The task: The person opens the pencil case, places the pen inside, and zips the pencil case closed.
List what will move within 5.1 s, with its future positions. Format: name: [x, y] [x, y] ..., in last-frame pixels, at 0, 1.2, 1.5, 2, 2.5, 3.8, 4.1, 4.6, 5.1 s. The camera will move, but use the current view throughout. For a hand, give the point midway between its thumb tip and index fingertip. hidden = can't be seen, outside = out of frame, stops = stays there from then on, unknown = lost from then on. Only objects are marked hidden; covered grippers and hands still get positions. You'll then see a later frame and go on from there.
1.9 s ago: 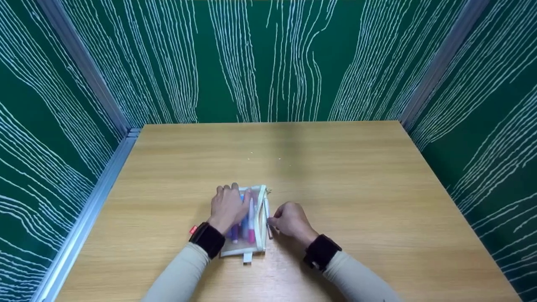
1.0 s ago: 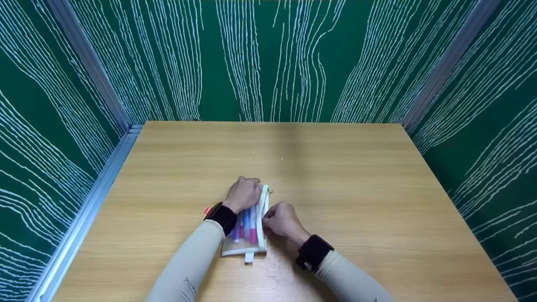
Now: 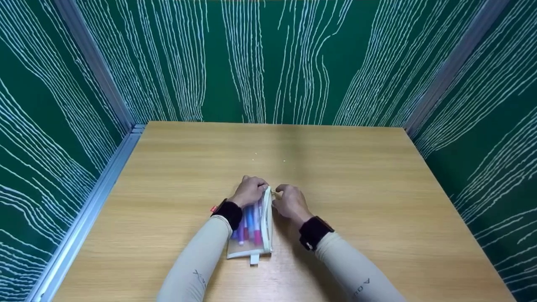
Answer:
right hand: [286, 194] [284, 195] [286, 194] [288, 195] [288, 195] [290, 203] [290, 205] [289, 208] [293, 214]

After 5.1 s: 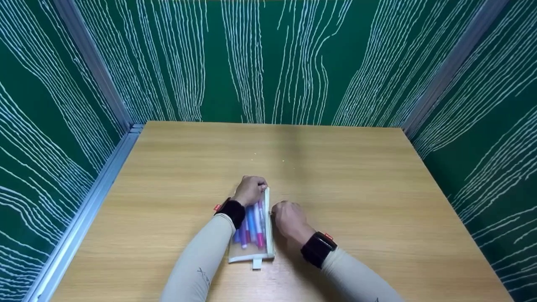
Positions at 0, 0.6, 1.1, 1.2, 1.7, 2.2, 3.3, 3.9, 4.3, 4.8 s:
right hand: [292, 214] [292, 217] [292, 219] [292, 220] [293, 220] [293, 224] [294, 231] [293, 234] [293, 236] [293, 240]

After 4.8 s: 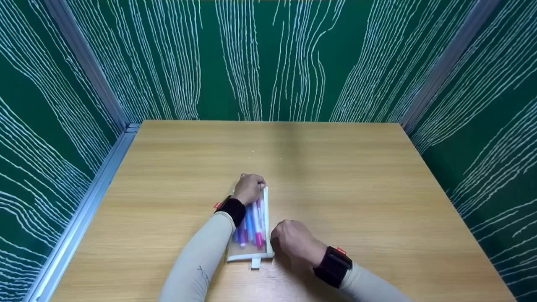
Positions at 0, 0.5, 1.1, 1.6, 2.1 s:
right hand: [291, 237] [291, 243] [292, 248] stops

